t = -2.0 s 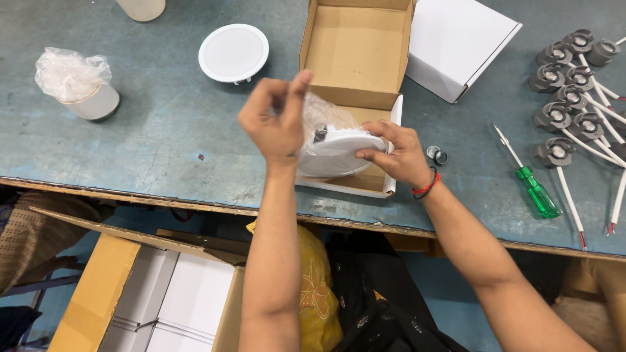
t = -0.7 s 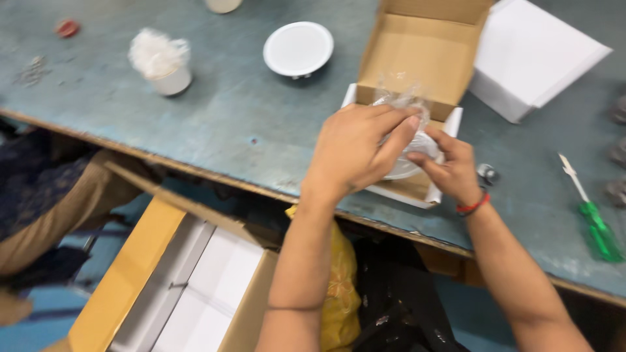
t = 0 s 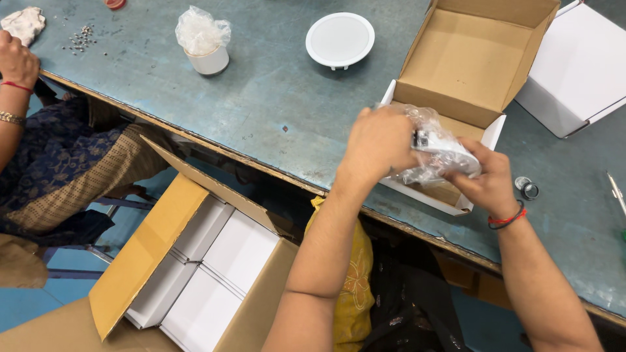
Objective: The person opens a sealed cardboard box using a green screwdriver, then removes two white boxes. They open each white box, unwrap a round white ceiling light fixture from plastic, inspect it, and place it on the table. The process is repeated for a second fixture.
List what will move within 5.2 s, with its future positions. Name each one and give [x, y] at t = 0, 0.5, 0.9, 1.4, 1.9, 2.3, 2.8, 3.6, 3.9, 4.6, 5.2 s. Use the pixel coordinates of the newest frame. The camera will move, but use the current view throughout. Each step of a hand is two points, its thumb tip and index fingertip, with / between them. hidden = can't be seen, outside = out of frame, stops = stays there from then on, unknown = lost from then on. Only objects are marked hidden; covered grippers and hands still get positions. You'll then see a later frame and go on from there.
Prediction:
round white ceiling light fixture: [438, 152] [422, 129] [389, 100] [378, 103] [396, 119] [401, 119] [404, 119] [407, 128] [407, 128] [401, 126] [402, 126]
clear plastic bag: [428, 147] [413, 132] [442, 123] [485, 135] [546, 115] [541, 114] [535, 120] [520, 129] stops
left hand: [421, 163]/[408, 139] [402, 111]/[402, 92] [348, 80]/[365, 72] [327, 90]/[356, 75] [333, 112]/[370, 96] [331, 114]/[373, 97] [335, 115]/[375, 100] [340, 122]/[380, 105] [340, 123]/[378, 105] stops
right hand: [444, 172]/[451, 144] [448, 160]/[455, 142] [505, 135]/[491, 140] [571, 140]/[568, 138] outside outside/[622, 147] [624, 143]/[616, 139] [596, 136]/[592, 134] [597, 137]/[593, 135] [596, 135]/[590, 132] [595, 132]/[589, 129]

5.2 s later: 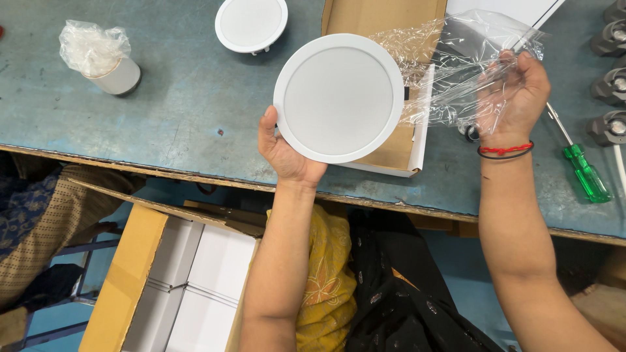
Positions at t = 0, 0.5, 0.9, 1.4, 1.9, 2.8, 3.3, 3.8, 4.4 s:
round white ceiling light fixture: [338, 98] [340, 103] [312, 110] [254, 164] [267, 154] [291, 144] stops
clear plastic bag: [458, 70] [454, 70] [443, 73] [440, 74] [450, 70] stops
left hand: [268, 111]/[306, 81] [266, 112]/[304, 81] [259, 110]/[299, 81] [289, 122]/[311, 114] [294, 93]/[324, 125] [333, 96]/[354, 131] [334, 96]/[355, 133] [336, 94]/[354, 132] [339, 99]/[356, 139]
right hand: [527, 58]/[521, 55] [526, 57]/[521, 56] [526, 56]/[520, 54] [528, 58]/[520, 57] [534, 58]/[526, 62] [540, 55]/[528, 59] [539, 58]/[530, 58] [539, 54]/[529, 55] [538, 53]/[529, 52]

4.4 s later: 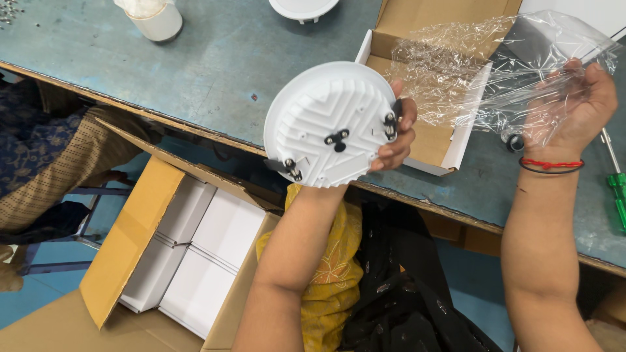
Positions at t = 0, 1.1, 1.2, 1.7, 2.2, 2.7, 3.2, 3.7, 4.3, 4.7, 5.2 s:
round white ceiling light fixture: [332, 125] [371, 218] [371, 218] [357, 192] [269, 48] [264, 62] [285, 31] [317, 11] stops
clear plastic bag: [499, 72] [490, 83] [490, 83] [492, 78] [494, 73] [485, 75] [483, 75] [449, 76] [402, 115] [414, 117] [421, 126]
left hand: [385, 84]/[397, 128] [438, 161]/[436, 189] [437, 161]/[436, 190] [390, 137]/[410, 166] [257, 73]/[276, 70] [268, 74]/[266, 78] [285, 48]/[293, 48] [344, 37]/[351, 18] [394, 97]/[403, 84] [428, 156]/[422, 126] [418, 140]/[420, 128]
right hand: [597, 71]/[586, 69] [599, 78]/[587, 78] [598, 78]/[586, 77] [598, 77]/[584, 77] [594, 75]/[577, 77] [582, 76]/[573, 75] [579, 78]/[569, 77] [541, 84]/[538, 82] [441, 106]/[445, 90] [477, 82]/[480, 68] [524, 64]/[486, 50]

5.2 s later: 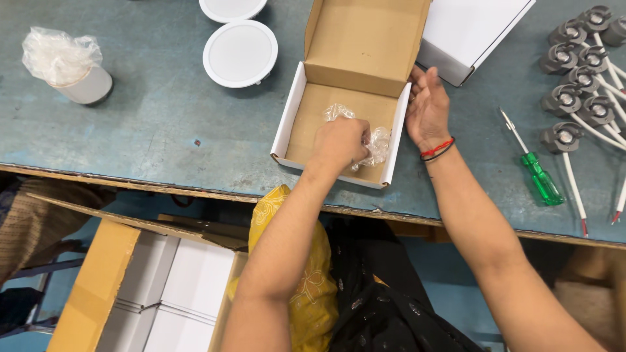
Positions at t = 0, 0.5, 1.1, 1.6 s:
clear plastic bag: [364, 139] [355, 113] hidden hidden
white cardboard box with brown interior: [354, 88] [351, 96] [335, 137] [331, 137]
left hand: [364, 152]/[363, 141] [364, 137]/[360, 128] [321, 193]/[315, 166] [264, 161]/[256, 149]
right hand: [433, 71]/[402, 63] [466, 72]/[413, 70] [388, 98]/[395, 92] [379, 104]/[393, 81]

